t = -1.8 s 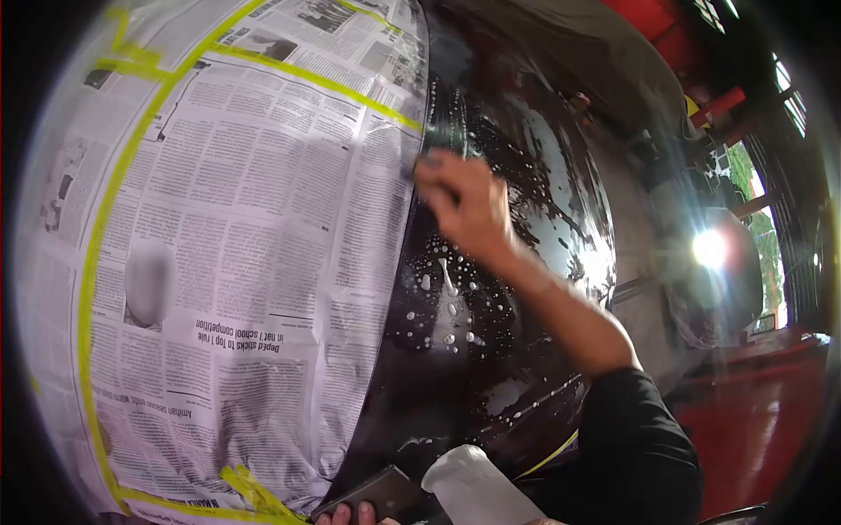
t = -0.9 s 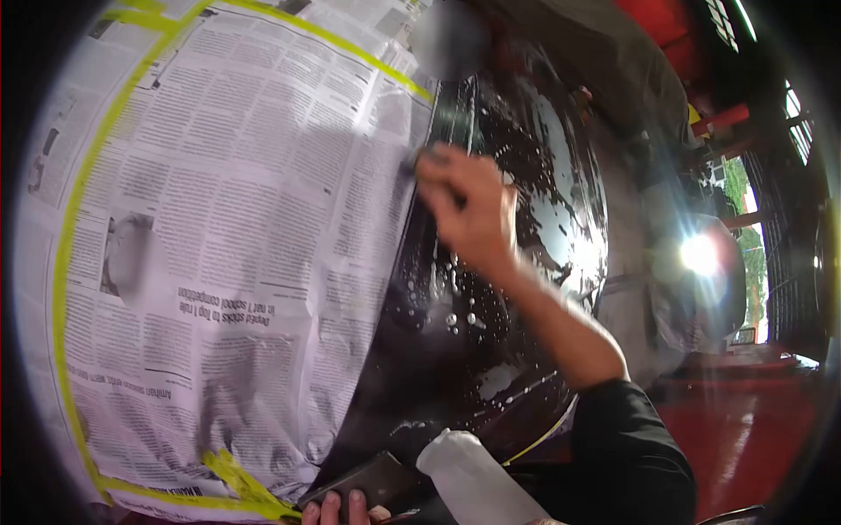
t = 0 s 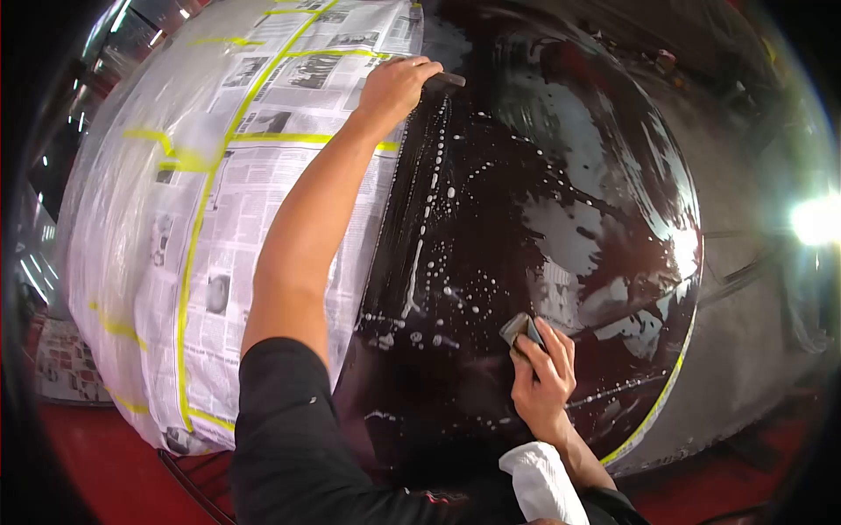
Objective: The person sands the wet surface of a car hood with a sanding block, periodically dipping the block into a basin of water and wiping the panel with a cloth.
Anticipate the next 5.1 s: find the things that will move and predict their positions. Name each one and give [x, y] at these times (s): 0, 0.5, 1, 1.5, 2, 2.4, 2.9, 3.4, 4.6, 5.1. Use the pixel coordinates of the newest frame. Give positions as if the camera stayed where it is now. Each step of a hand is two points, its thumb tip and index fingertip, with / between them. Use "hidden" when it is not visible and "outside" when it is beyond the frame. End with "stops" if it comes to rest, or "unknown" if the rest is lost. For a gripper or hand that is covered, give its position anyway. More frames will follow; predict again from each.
small sandpaper-wrapped sanding block: [523, 335] [539, 329] [549, 323] [549, 319] [527, 311] [463, 241] [418, 203] [397, 165] [402, 208] [385, 168]
flat dark gray rubber squeegee block: [440, 80] [386, 351] [324, 458] [337, 459] [331, 459] [323, 454] [330, 459] [324, 453] [319, 453] [316, 451]
left hand: [409, 76]/[438, 60] [351, 356]/[375, 334] [332, 480]/[307, 457] [333, 478]/[324, 465] [346, 482]/[328, 460] [332, 470]/[311, 452] [341, 483]/[317, 458] [336, 480]/[319, 454] [317, 471]/[315, 459] [315, 470]/[310, 456]
right hand: [518, 349]/[521, 335] [531, 343]/[540, 328] [542, 335]/[555, 315] [544, 333]/[559, 312] [525, 325]/[529, 308] [466, 259]/[466, 234] [427, 216]/[417, 196] [406, 180]/[398, 167] [407, 224]/[402, 206] [389, 179]/[390, 167]

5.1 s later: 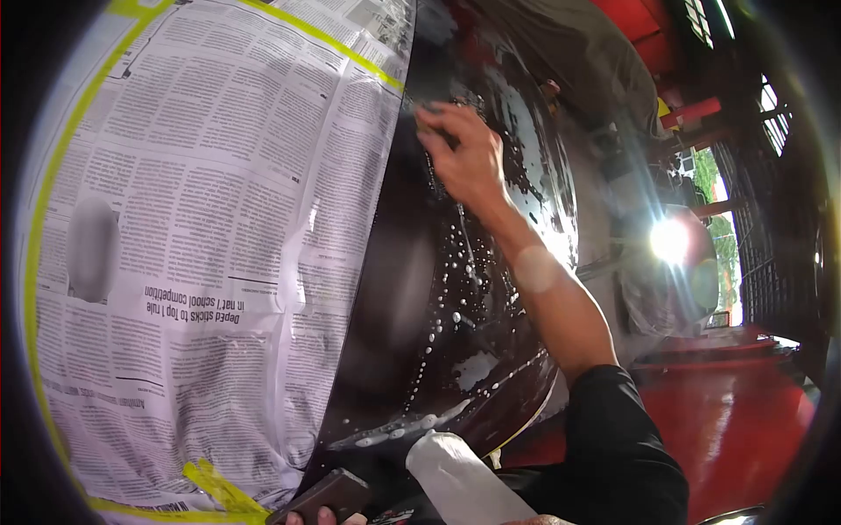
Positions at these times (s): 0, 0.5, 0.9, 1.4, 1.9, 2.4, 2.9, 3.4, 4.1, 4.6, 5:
small sandpaper-wrapped sanding block: [419, 113] [427, 131] [427, 115] [430, 155] [417, 129] [413, 127] [419, 149] [412, 113] [460, 192] [495, 237] [528, 237]
flat dark gray rubber squeegee block: [328, 497] [334, 496] [331, 496] [329, 498] [331, 496] [323, 500] [322, 500] [322, 498] outside [451, 101] [467, 407]
left hand: [351, 521]/[319, 507] [361, 522]/[320, 504] [366, 518]/[323, 506] [358, 523]/[318, 502] outside/[319, 505] outside/[316, 509] outside/[312, 504] outside/[320, 509] outside [430, 90]/[448, 87] [433, 430]/[453, 398]
right hand: [423, 126]/[424, 114] [429, 148]/[426, 131] [429, 134]/[428, 120] [434, 176]/[433, 158] [430, 145]/[425, 126] [433, 138]/[422, 109] [434, 168]/[428, 145] [419, 134]/[420, 114] [460, 212]/[457, 193] [487, 252]/[493, 232] [520, 237]/[526, 223]

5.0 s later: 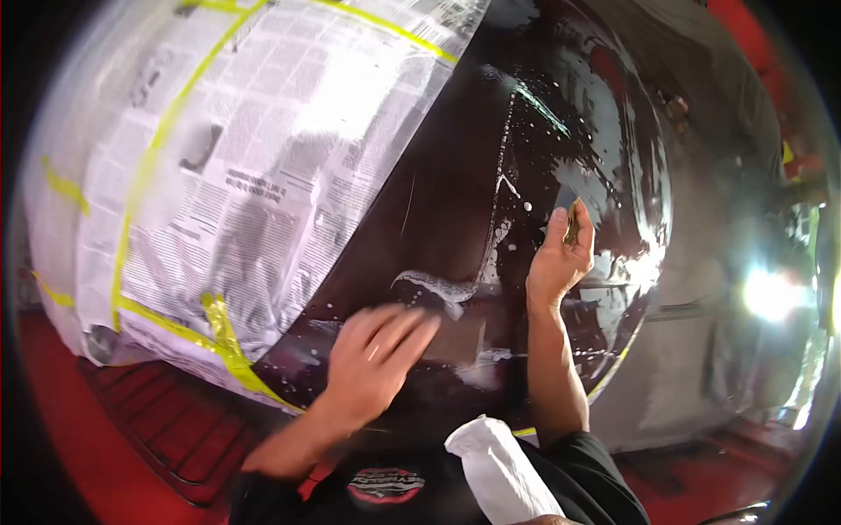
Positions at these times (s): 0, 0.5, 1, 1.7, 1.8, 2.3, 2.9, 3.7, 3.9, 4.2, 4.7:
small sandpaper-wrapped sanding block: [569, 210] [547, 195] [483, 106] [468, 102] [465, 98] [462, 90] [454, 80] [452, 83] [462, 112] [462, 106] [449, 82]
flat dark gray rubber squeegee block: [440, 339] [332, 385] [349, 397] [349, 395] [351, 396] [343, 388] [337, 384] [346, 391] [340, 383] stops
left hand: [402, 348]/[426, 320] [349, 420]/[340, 391] [353, 427]/[347, 404] [346, 429]/[343, 404] [346, 434]/[348, 412] [340, 414]/[339, 405] [335, 413]/[332, 395] [344, 427]/[347, 412] [335, 412]/[334, 390] [336, 412]/[338, 399] [337, 415]/[335, 397]
right hand: [558, 206]/[571, 196] [538, 200]/[559, 183] [485, 125]/[488, 96] [475, 117]/[469, 100] [472, 111]/[466, 93] [471, 105]/[464, 91] [464, 102]/[460, 87] [461, 98]/[456, 82] [462, 119]/[457, 102] [461, 124]/[461, 107] [455, 97]/[454, 81]

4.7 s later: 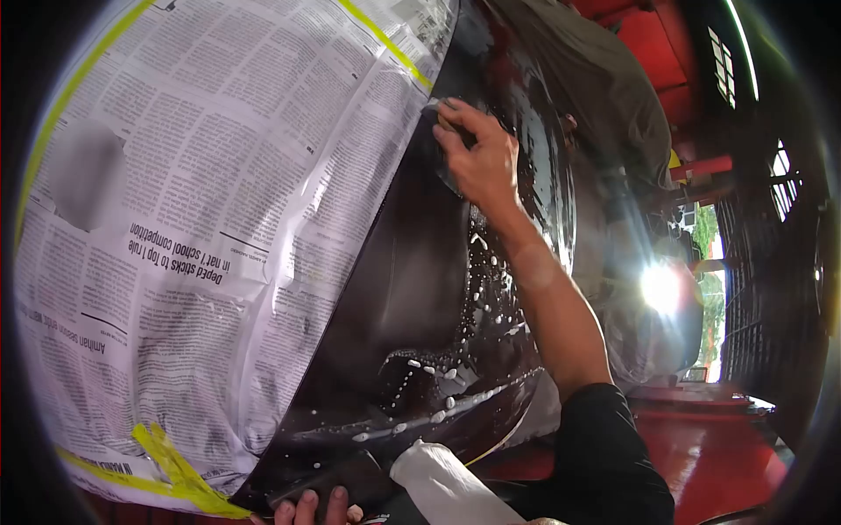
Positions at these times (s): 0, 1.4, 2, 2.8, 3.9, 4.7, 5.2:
small sandpaper-wrapped sanding block: [438, 112] [447, 140] [447, 132] [454, 179] [445, 131] [510, 396] [512, 399]
flat dark gray rubber squeegee block: [336, 480] [331, 480] [338, 479] [336, 476] [334, 476] [310, 452] [451, 423]
left hand: [346, 511]/[345, 498] [347, 511]/[368, 514] [345, 506]/[357, 504] [344, 510]/[347, 502] [343, 497]/[332, 477] [294, 469]/[296, 464] [437, 442]/[448, 422]
right hand: [441, 131]/[443, 111] [450, 157]/[451, 134] [451, 148]/[454, 130] [457, 192]/[459, 171] [443, 137]/[450, 120] [506, 401]/[513, 389] [507, 402]/[514, 392]

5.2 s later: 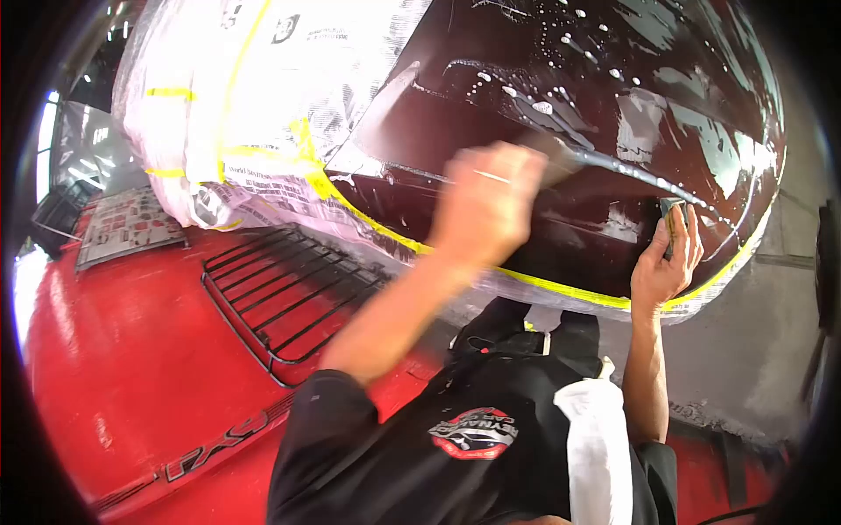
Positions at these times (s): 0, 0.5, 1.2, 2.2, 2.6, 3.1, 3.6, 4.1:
small sandpaper-wrapped sanding block: [673, 215] [701, 227] [761, 287] [783, 259] [766, 172] [767, 183] [749, 199] hidden
flat dark gray rubber squeegee block: [541, 160] [598, 156] [608, 259] [766, 189] hidden hidden hidden [785, 159]
left hand: [521, 184]/[534, 154] [586, 185]/[581, 151] [621, 270]/[600, 239] [768, 192]/[762, 175] [756, 186]/[766, 172] [756, 179]/[765, 161] [756, 187]/[764, 167] [781, 172]/[778, 153]
right hand: [666, 219]/[675, 203] [695, 226]/[717, 215] [761, 290]/[765, 284] [782, 255]/[783, 252] [761, 172]/[762, 176] [765, 182]/[766, 177] [747, 203]/[748, 195] [772, 226]/[772, 221]

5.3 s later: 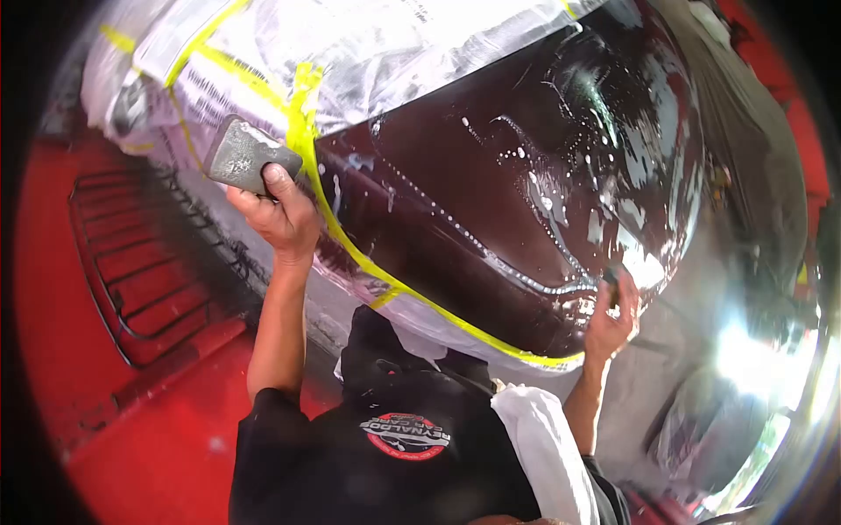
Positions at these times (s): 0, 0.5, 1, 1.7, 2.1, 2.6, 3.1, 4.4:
small sandpaper-wrapped sanding block: [612, 281] [612, 283] [630, 290] [628, 276] [624, 277] [469, 164] [450, 151] [456, 147]
flat dark gray rubber squeegee block: [252, 157] [266, 120] [370, 76] [397, 194] [261, 178] [282, 179] [289, 190] [297, 200]
left hand: [274, 166]/[254, 159] [282, 126]/[263, 112] [377, 91]/[366, 67] [368, 180]/[402, 177] [288, 191]/[274, 173] [297, 175]/[259, 154] [295, 183]/[276, 184] [318, 199]/[298, 173]
right hand: [610, 283]/[624, 267] [604, 286]/[620, 275] [624, 289]/[636, 283] [621, 277]/[633, 271] [616, 279]/[630, 272] [464, 191]/[473, 160] [445, 173]/[448, 148] [449, 158]/[455, 139]

